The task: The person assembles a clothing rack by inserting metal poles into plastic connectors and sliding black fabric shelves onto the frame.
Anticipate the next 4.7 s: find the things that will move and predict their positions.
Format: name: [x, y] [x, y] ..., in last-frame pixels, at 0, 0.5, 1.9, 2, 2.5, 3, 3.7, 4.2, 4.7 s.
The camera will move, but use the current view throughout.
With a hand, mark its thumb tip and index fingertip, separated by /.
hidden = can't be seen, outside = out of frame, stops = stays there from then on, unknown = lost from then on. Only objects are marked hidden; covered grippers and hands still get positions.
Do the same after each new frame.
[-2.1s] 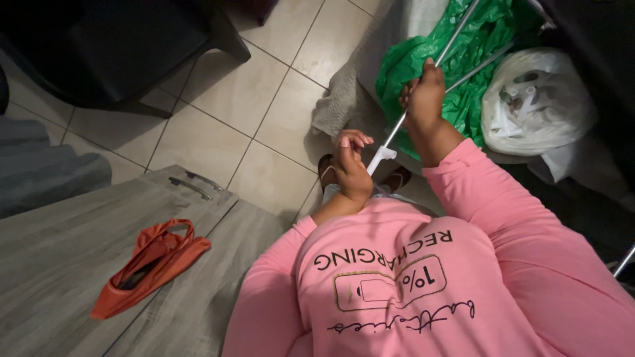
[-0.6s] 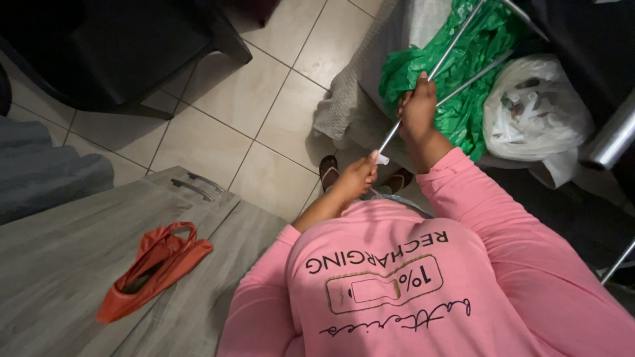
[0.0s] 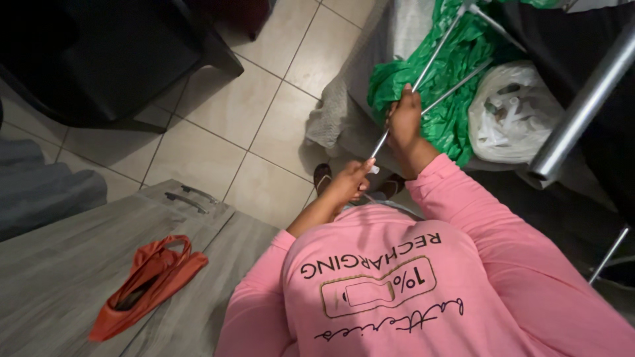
white plastic connector: [373, 170] [374, 169] [363, 170] [364, 169] [366, 170] [372, 172] [372, 163] [377, 161] [384, 158]
left hand: [371, 161]/[370, 171] [371, 163]/[374, 170] [379, 179]/[362, 158] [382, 179]/[357, 163] [379, 170]/[360, 175] [376, 164]/[372, 183] [385, 162]/[368, 171] [392, 159]/[376, 169] [398, 155]/[382, 165]

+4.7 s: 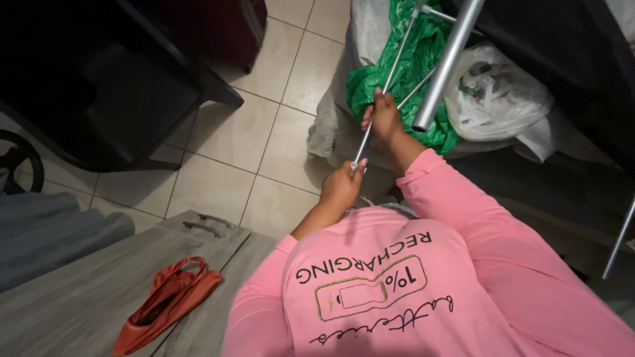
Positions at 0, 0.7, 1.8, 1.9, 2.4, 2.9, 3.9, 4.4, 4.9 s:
white plastic connector: [354, 166] [339, 169] [324, 137] [323, 136] [323, 130] [320, 133] [313, 129] [315, 130] [316, 124]
silver metal frame pole: [387, 86] [370, 87] [348, 52] [346, 50] [349, 48] [344, 49] [331, 48] stops
black fabric shelf: [570, 55] [570, 55] [570, 55] [570, 55] [589, 20] [584, 32] [522, 98] [534, 101] [530, 104]
left hand: [364, 162]/[356, 172] [360, 169]/[351, 164] [354, 146]/[340, 152] [354, 147]/[339, 152] [347, 140]/[335, 133] [345, 142]/[329, 133] [335, 146]/[321, 135] [338, 146]/[326, 132] [336, 140]/[322, 127]
right hand: [379, 89]/[373, 98] [445, 112]/[444, 110] outside outside outside outside [562, 193]/[554, 176] [572, 210]/[552, 189] [562, 209]/[546, 191]

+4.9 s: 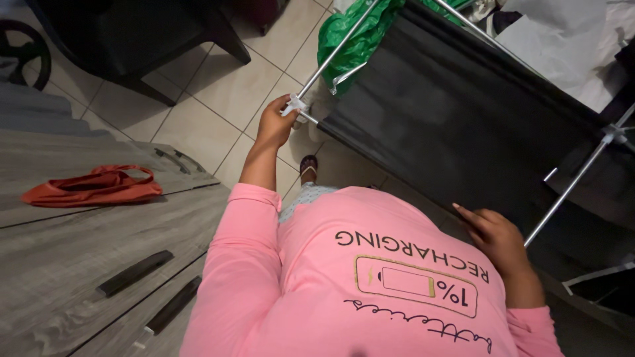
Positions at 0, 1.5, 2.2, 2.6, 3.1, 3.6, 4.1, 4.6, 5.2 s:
white plastic connector: [295, 104] [313, 105] stops
silver metal frame pole: [338, 48] [351, 46] stops
black fabric shelf: [461, 124] [483, 107] [514, 114] [477, 138] [454, 129] [462, 130] [493, 116] [500, 107] [492, 110]
left hand: [299, 112]/[292, 97] [300, 104]/[286, 85] [392, 142]/[386, 150] [390, 142]/[396, 150] [406, 140]/[412, 149] [414, 144]/[423, 157] [424, 137]/[434, 149] [359, 122]/[366, 120] [321, 97]/[327, 98]
right hand: [469, 231]/[461, 210] [570, 221]/[579, 209] outside [604, 128]/[605, 119] [562, 122]/[559, 105] [530, 124]/[543, 101] [471, 165]/[456, 138] [483, 149]/[480, 126] [465, 158]/[463, 130]

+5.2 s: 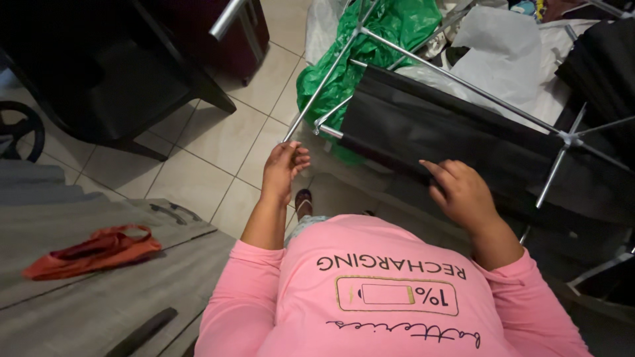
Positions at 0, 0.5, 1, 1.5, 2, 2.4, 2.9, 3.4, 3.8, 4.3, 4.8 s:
black fabric shelf: [446, 139] [444, 147] [440, 149] [447, 153] [448, 149] [448, 149] [448, 149] [447, 151] [439, 157] stops
left hand: [292, 145]/[297, 144] [280, 137]/[283, 136] [276, 136]/[275, 135] [278, 142]/[276, 140] [293, 152]/[280, 143] [295, 156]/[290, 149] [294, 156]/[291, 156] [292, 157]/[290, 156] [294, 152]/[295, 157] stops
right hand: [430, 186]/[422, 162] [413, 192]/[412, 171] [409, 193]/[400, 173] [408, 185]/[405, 165] [394, 186]/[395, 168] [385, 185]/[385, 170] [386, 181]/[388, 168] [390, 178]/[392, 164] [378, 186]/[375, 171] [378, 186]/[374, 171] [374, 192]/[366, 177]

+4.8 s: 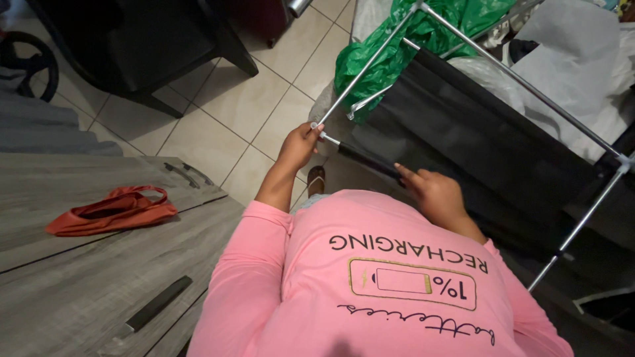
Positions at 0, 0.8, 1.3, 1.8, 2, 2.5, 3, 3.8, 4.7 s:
right hand: [404, 183]/[398, 166] [401, 193]/[388, 167] [395, 194]/[387, 167] [392, 186]/[410, 188] [392, 186]/[407, 187] [391, 184]/[409, 187] [391, 182]/[408, 187] [392, 184]/[405, 181] [441, 214]/[446, 203]

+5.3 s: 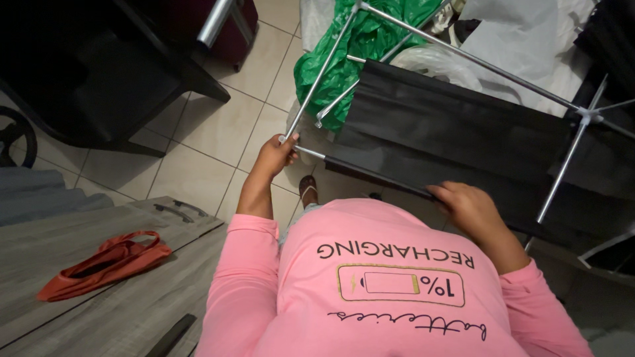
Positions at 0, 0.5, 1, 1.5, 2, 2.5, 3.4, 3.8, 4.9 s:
white plastic connector: [284, 139] [284, 138] [283, 139] [285, 137] [281, 132] [297, 136] stops
black fabric shelf: [456, 144] [453, 143] [454, 146] [455, 148] [468, 95] [537, 111] [392, 147] [400, 156] [395, 173]
pair of metal shelf rods: hidden hidden hidden hidden hidden hidden [385, 88] [374, 119] [480, 146]
left hand: [295, 136]/[294, 143] [293, 133]/[289, 146] [291, 132]/[288, 144] [289, 130]/[285, 144] [295, 128]/[278, 131] [355, 110]/[341, 83] [396, 111]/[429, 113] [379, 136]/[383, 116] [389, 176]/[386, 159]
right hand: [438, 206]/[431, 189] [439, 207]/[435, 192] [448, 209]/[437, 192] [451, 210]/[450, 196] [552, 177]/[565, 169] outside [434, 170]/[433, 158] [406, 169]/[401, 154] [516, 127]/[493, 129]

